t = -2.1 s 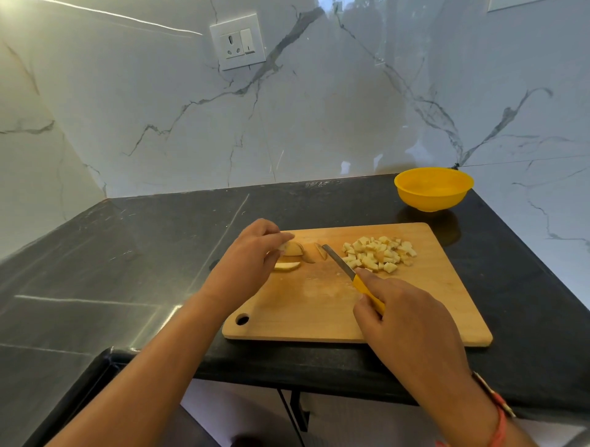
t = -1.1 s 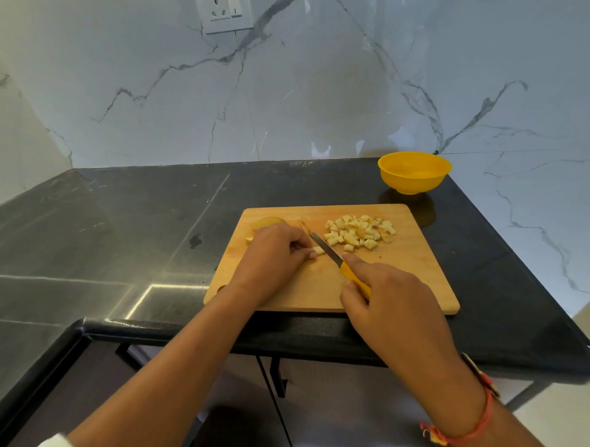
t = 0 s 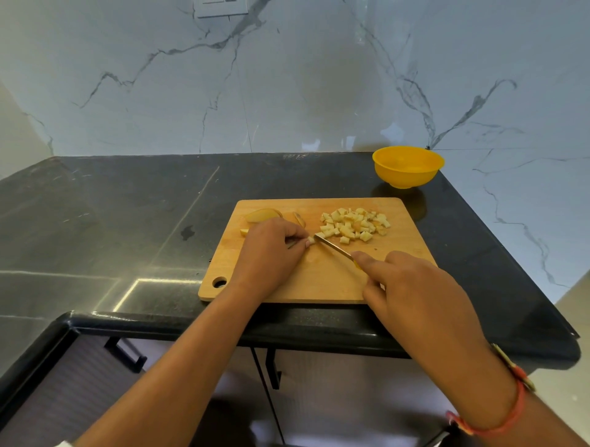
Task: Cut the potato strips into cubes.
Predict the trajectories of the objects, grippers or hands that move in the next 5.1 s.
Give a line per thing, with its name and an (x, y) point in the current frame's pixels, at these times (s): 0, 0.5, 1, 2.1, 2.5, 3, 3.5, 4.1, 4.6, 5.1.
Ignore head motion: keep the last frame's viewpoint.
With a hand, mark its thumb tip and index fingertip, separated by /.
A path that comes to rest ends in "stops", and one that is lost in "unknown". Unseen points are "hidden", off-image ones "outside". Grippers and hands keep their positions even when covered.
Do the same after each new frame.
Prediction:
yellow-handled knife: (353, 258) (339, 252) (325, 256) (324, 252) (322, 260) (327, 257) (312, 256) (324, 260) (311, 261) (342, 264)
pale potato strip: (307, 241) (306, 240) (303, 242) (300, 240) (301, 240) (298, 240) stops
left hand: (310, 236)/(312, 231) (302, 239)/(305, 226) (302, 239)/(303, 229) (303, 236)/(302, 233) (303, 235)/(301, 236) (298, 237)/(296, 233) (296, 237)/(294, 236) (297, 238)/(294, 237) (293, 238)/(293, 237) (295, 234)/(296, 229)
right hand: (361, 268)/(346, 232) (338, 262)/(331, 227) (327, 265)/(316, 228) (321, 258)/(314, 223) (327, 272)/(317, 232) (328, 279)/(319, 242) (310, 261)/(304, 225) (325, 274)/(313, 239) (309, 266)/(301, 229) (355, 290)/(339, 257)

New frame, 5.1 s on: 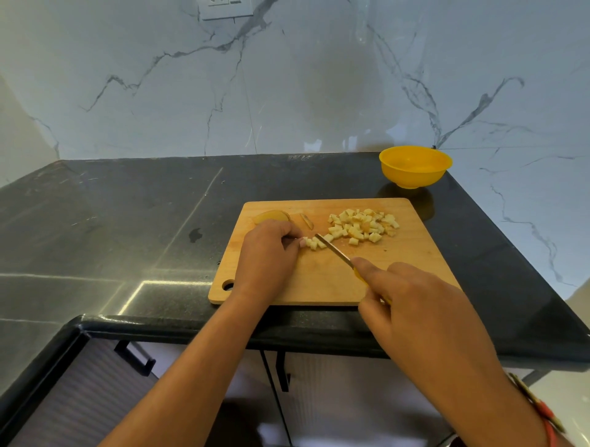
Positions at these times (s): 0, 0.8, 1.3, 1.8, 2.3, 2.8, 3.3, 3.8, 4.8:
yellow-handled knife: (353, 266) (375, 235) (362, 239) (366, 236) (360, 239) (348, 260) (337, 260) (358, 264) (334, 265)
thin potato sliver with skin: (307, 221) hidden hidden (317, 221) (315, 233) (312, 247) (312, 245) (312, 243) (308, 246)
left hand: (303, 236)/(305, 230) (343, 235)/(332, 217) (308, 221)/(315, 212) (317, 214)/(321, 212) (315, 233)/(317, 229) (308, 242)/(310, 237) (311, 239)/(312, 237) (312, 238)/(313, 237) (306, 241)/(309, 239)
right hand: (367, 293)/(349, 259) (375, 244)/(373, 213) (360, 249)/(359, 219) (364, 249)/(366, 218) (360, 251)/(359, 220) (348, 272)/(340, 238) (337, 267)/(326, 233) (369, 285)/(353, 252) (340, 274)/(326, 235)

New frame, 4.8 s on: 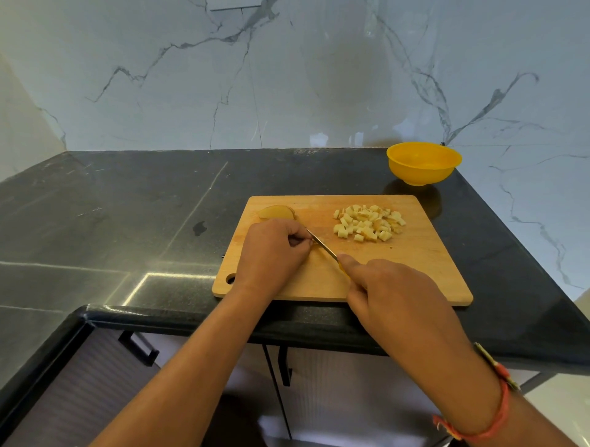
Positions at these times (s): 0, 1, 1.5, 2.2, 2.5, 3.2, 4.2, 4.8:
yellow-handled knife: (339, 261) (365, 255) (344, 261) (363, 243) (367, 223) (353, 233) (348, 254) (340, 258)
potato strip with skin edge: (264, 229) (264, 229) (264, 229) (264, 229) (264, 229) (272, 228) (305, 242) (305, 242)
left hand: (311, 237)/(314, 234) (312, 239)/(314, 220) (313, 240)/(305, 218) (316, 237)/(310, 220) (339, 231)/(330, 220) (275, 230)/(274, 217) (315, 239)/(316, 234) (315, 239)/(314, 234)
right hand: (345, 270)/(331, 231) (373, 280)/(360, 248) (346, 268)/(334, 231) (370, 258)/(360, 225) (369, 234)/(370, 203) (354, 247)/(352, 216) (347, 264)/(340, 227) (337, 261)/(329, 227)

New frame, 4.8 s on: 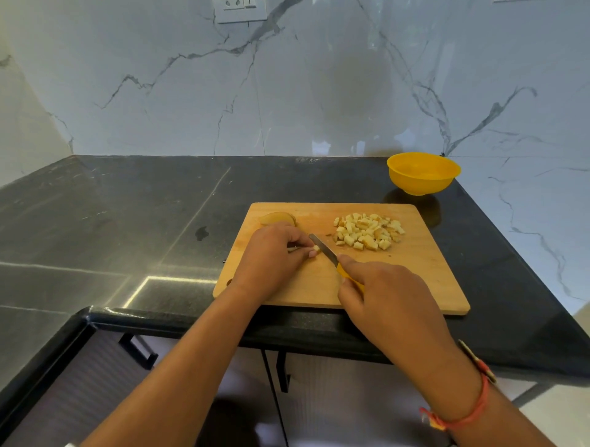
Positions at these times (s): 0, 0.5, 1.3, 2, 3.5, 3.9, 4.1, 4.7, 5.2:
yellow-handled knife: (339, 265) (352, 270) (331, 265) (355, 266) (340, 264) (322, 263) (327, 268) (328, 263) (318, 261)
left hand: (316, 246)/(315, 242) (314, 245)/(313, 241) (308, 244)/(307, 240) (307, 244)/(305, 236) (306, 243)/(304, 241) (302, 243)/(301, 243) stops
right hand: (336, 268)/(329, 235) (360, 282)/(345, 241) (332, 270)/(322, 234) (354, 276)/(346, 237) (342, 272)/(330, 234) (322, 263)/(313, 232) (330, 271)/(319, 235) (331, 266)/(319, 230) (319, 266)/(310, 235)

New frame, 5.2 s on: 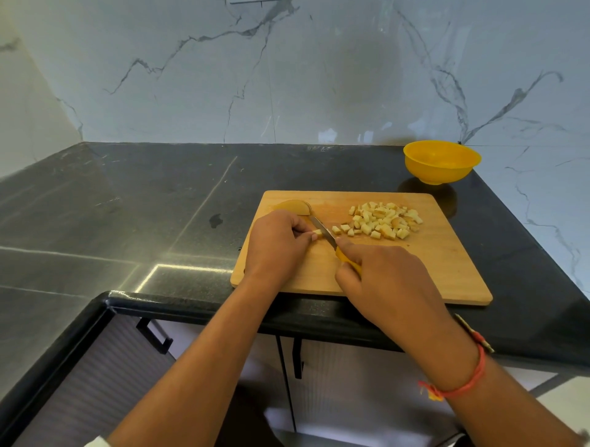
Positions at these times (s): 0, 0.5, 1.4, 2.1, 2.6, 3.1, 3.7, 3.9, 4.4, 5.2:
yellow-handled knife: (337, 249) (352, 252) (357, 263) (388, 227) (370, 231) (361, 233) (362, 233) (363, 233) (364, 234) (345, 248)
half-round potato slice: (291, 207) (291, 207) (291, 207) (291, 207) (297, 205) (298, 209) (298, 206) (294, 209) (324, 243) (325, 245)
left hand: (316, 229)/(314, 230) (312, 231)/(314, 232) (313, 225)/(314, 225) (360, 221)/(350, 209) (304, 211)/(299, 191) (291, 206)/(294, 201) (283, 201)/(285, 206) (281, 207)/(283, 209) (304, 238)/(317, 227) (329, 252)/(317, 234)
right hand: (339, 254)/(329, 223) (355, 257)/(341, 219) (369, 273)/(351, 231) (391, 237)/(388, 207) (369, 242)/(367, 210) (360, 244)/(360, 213) (360, 245)/(360, 215) (361, 245)/(360, 215) (363, 244)/(362, 213) (348, 251)/(337, 220)

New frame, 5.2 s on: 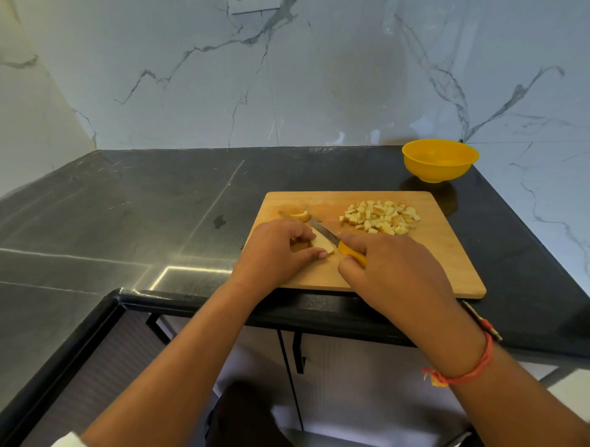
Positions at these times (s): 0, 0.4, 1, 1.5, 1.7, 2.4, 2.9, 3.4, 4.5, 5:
yellow-handled knife: (339, 244) (334, 246) (372, 288) (367, 249) (355, 232) (356, 234) (339, 245) (336, 246) (382, 272) (355, 224)
left hand: (326, 250)/(315, 233) (324, 249)/(313, 234) (326, 249)/(315, 236) (327, 248)/(323, 227) (327, 249)/(321, 224) (334, 246)/(326, 222) (327, 244)/(307, 226) (326, 244)/(308, 227) (327, 243)/(313, 222) (324, 242)/(321, 228)
right hand: (341, 248)/(332, 218) (334, 250)/(323, 232) (384, 292)/(356, 252) (373, 260)/(360, 222) (359, 242)/(353, 211) (356, 243)/(356, 213) (343, 251)/(333, 221) (338, 251)/(326, 222) (394, 278)/(366, 240) (359, 234)/(353, 205)

